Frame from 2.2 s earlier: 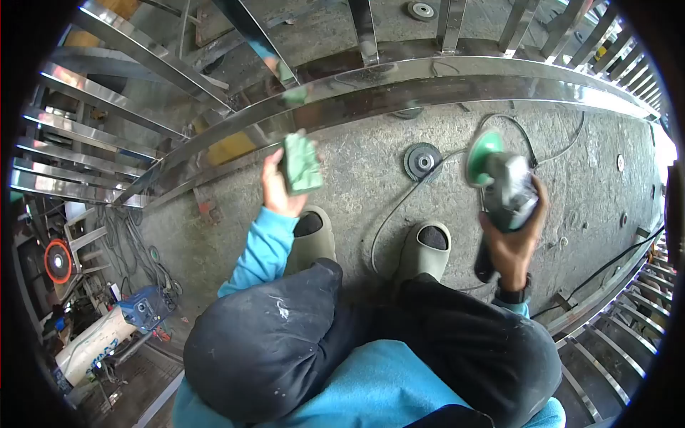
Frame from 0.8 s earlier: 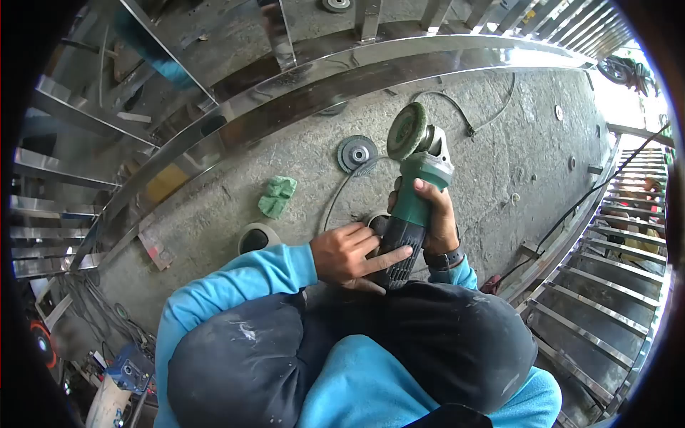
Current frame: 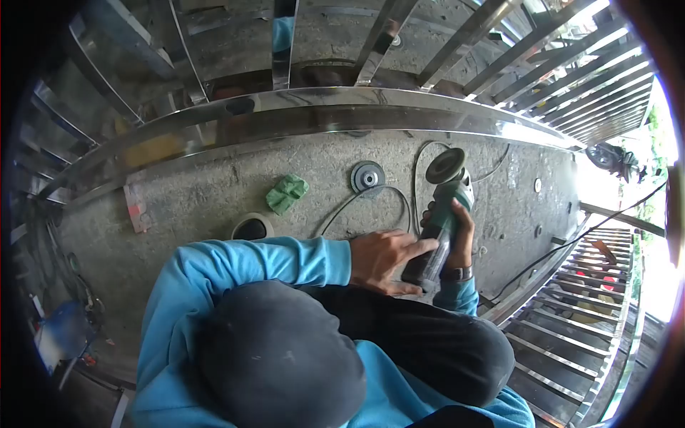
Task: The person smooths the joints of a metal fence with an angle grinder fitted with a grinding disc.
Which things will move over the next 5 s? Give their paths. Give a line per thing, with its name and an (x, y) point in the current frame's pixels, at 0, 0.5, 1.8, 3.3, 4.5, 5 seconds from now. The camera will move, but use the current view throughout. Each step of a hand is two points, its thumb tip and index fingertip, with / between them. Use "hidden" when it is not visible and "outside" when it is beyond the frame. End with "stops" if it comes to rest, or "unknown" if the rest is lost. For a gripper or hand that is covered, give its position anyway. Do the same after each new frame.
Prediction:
green and black angle grinder: (444, 214) (464, 149) (428, 112) (426, 112) (422, 112) (445, 141)
left hand: (409, 296)/(437, 242) (478, 265)/(469, 178) (488, 199)/(437, 116) (472, 205)/(429, 121) (465, 213)/(424, 126) (468, 264)/(436, 167)
right hand: (455, 199)/(438, 198) (482, 133)/(454, 140) (429, 80)/(420, 105) (421, 85)/(419, 103) (419, 90)/(417, 108) (424, 130)/(454, 88)

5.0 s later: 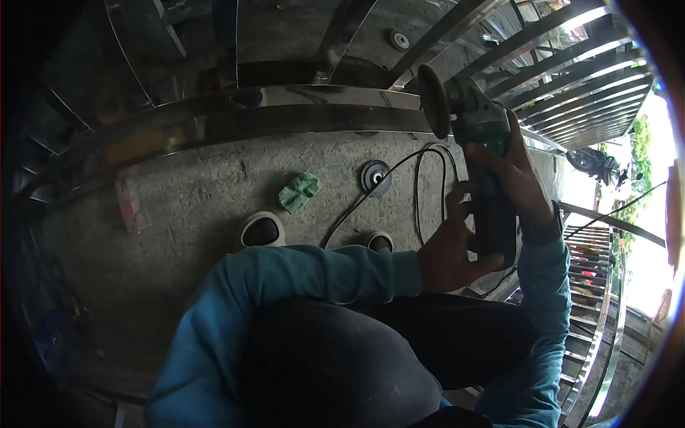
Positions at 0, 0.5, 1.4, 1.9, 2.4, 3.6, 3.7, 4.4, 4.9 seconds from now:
green and black angle grinder: (483, 155) (439, 134) (444, 136) (445, 135) (434, 133) (456, 157) (460, 154) (440, 130) (468, 160)
left hand: (497, 259)/(472, 176) (433, 161)/(468, 158) (433, 164)/(483, 176) (443, 165)/(488, 173) (426, 166)/(472, 171) (453, 177)/(497, 202) (455, 180)/(499, 206) (435, 155)/(484, 171) (468, 184)/(501, 202)
right hand: (470, 145)/(488, 107) (415, 138)/(438, 71) (431, 153)/(431, 70) (437, 150)/(441, 69) (424, 147)/(421, 67) (447, 169)/(462, 94) (448, 169)/(464, 94) (424, 147)/(434, 68) (457, 178)/(475, 107)

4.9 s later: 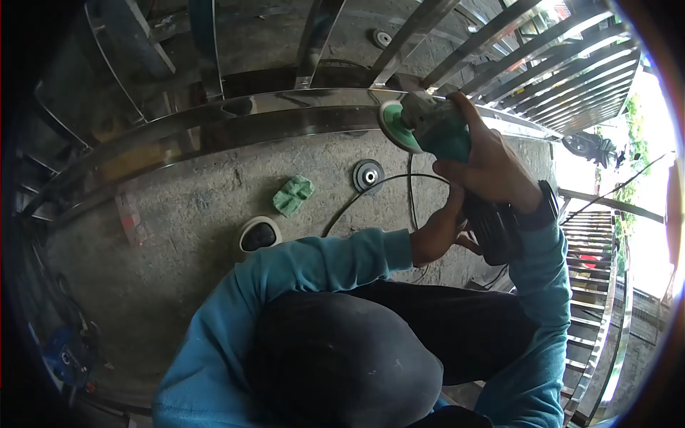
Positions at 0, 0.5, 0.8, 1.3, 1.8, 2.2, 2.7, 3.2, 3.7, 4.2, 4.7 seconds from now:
green and black angle grinder: (452, 150) (432, 123) (458, 136) (500, 189) (462, 200) (444, 189) (445, 193) (446, 207) (439, 216) (428, 214) (429, 230)
left hand: (453, 173)/(490, 189) (434, 147)/(479, 169) (458, 156)/(488, 185) (312, 229)/(305, 211) (417, 251)/(431, 211) (420, 237)/(441, 211) (419, 233)/(443, 214) (355, 201)/(347, 171) (329, 205)/(322, 173) (404, 168)/(411, 128) (435, 204)/(435, 182)
right hand: (441, 169)/(454, 97) (422, 138)/(430, 70) (446, 152)/(453, 86) (499, 185)/(506, 161) (473, 192)/(459, 186) (451, 182)/(437, 187) (451, 186)/(436, 191) (457, 195)/(440, 199) (452, 203)/(434, 205) (440, 201)/(424, 204) (447, 203)/(432, 203)

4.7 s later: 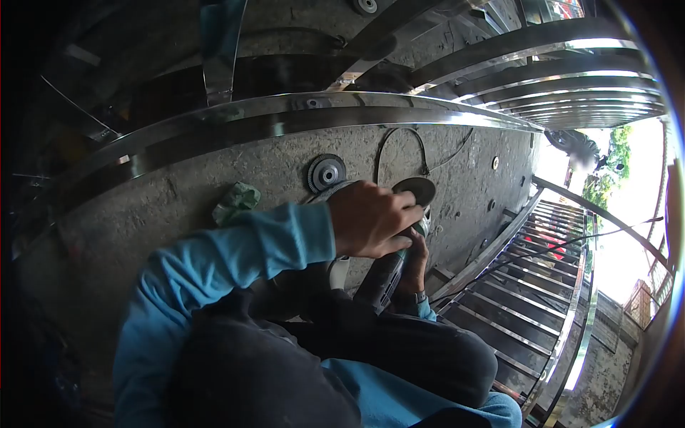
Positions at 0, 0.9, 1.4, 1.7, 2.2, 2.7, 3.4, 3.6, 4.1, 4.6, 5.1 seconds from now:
green and black angle grinder: (394, 255) (450, 294) (520, 295) (556, 265) (535, 251) (516, 237) (488, 215) (492, 214) (483, 212) (487, 211) (500, 215)
green polishing compound block: (236, 203) (246, 198) (341, 329) outside (513, 301) (488, 277) (458, 242) (462, 241) (484, 158) (485, 155) (481, 220)
left hand: (404, 246)/(409, 216) (245, 214)/(241, 172) (376, 349)/(386, 273) (528, 418)/(566, 395) (507, 321)/(529, 280) (473, 290)/(513, 271) (443, 258)/(478, 243) (448, 258)/(484, 243) (515, 123)/(498, 115) (513, 158)/(486, 132) (496, 232)/(478, 210)
right hand: (419, 227)/(400, 221) (468, 286)/(450, 279) (538, 293)/(529, 280) (574, 263)/(567, 244) (544, 223)/(527, 208) (525, 218)/(509, 205) (493, 198)/(488, 188) (499, 196)/(491, 186) (481, 208)/(509, 188) (475, 216)/(511, 194) (513, 208)/(512, 194)

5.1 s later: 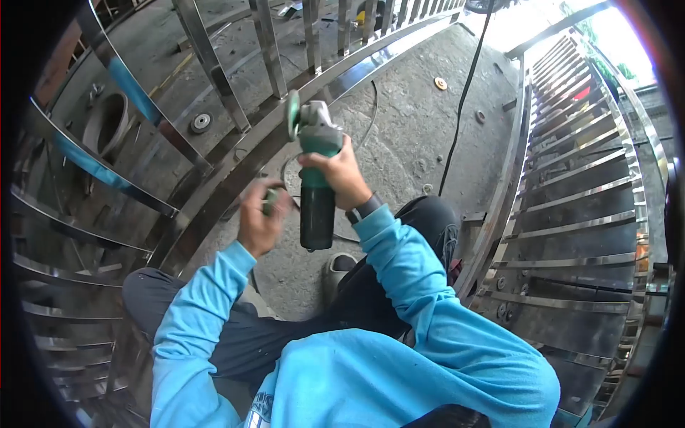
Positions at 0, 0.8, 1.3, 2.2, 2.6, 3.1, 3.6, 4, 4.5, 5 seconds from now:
green and black angle grinder: (317, 166) (325, 183) (329, 164) (242, 154) (230, 155) (229, 154) (232, 158) (244, 151) (232, 161) (231, 160)
green polishing compound block: (271, 200) (295, 230) (310, 219) (259, 181) hidden hidden hidden (268, 187) (255, 180) (253, 184)
left hand: (289, 194)/(283, 189) (306, 247)/(316, 209) (335, 244)/(314, 183) (272, 189)/(240, 172) (251, 173)/(234, 166) (249, 175)/(234, 166) (269, 194)/(239, 171) (282, 201)/(252, 167) (268, 184)/(237, 171) (266, 188)/(236, 172)
right hand: (304, 154)/(323, 135) (316, 159)/(317, 159) (318, 151)/(316, 152) (246, 149)/(251, 151) (227, 151)/(239, 150) (225, 152)/(239, 152) (225, 160)/(236, 154) (242, 149)/(253, 144) (225, 156)/(243, 159) (227, 157)/(243, 157)

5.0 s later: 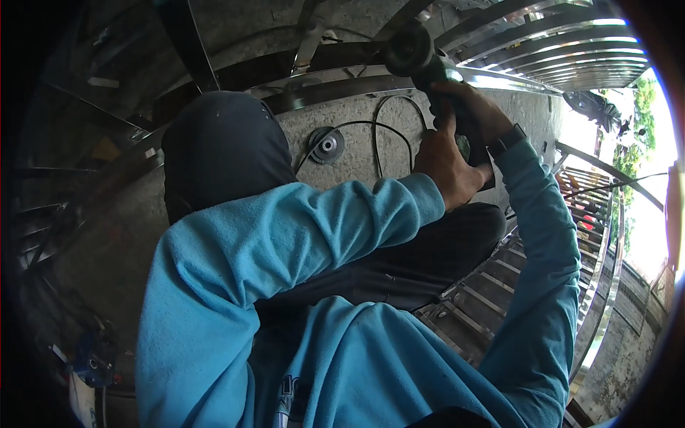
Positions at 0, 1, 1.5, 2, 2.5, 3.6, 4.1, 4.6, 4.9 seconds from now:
green polishing compound block: (462, 146) (464, 148) (461, 144) (460, 140) (458, 141) (458, 131) stops
left hand: (485, 171)/(437, 108) (490, 173)/(446, 115) (487, 171)/(442, 116) (491, 168)/(444, 114) (488, 168)/(446, 117) (484, 154)/(448, 111) (480, 157)/(442, 110) (478, 158)/(440, 113) (478, 153)/(440, 111)
right hand: (436, 85)/(431, 91) (440, 83)/(431, 95) (439, 77)/(432, 93) (438, 78)/(431, 85) (438, 75)/(430, 92) (437, 66)/(438, 70) (438, 70)/(436, 80) (433, 70)/(429, 85) (434, 65)/(439, 68)

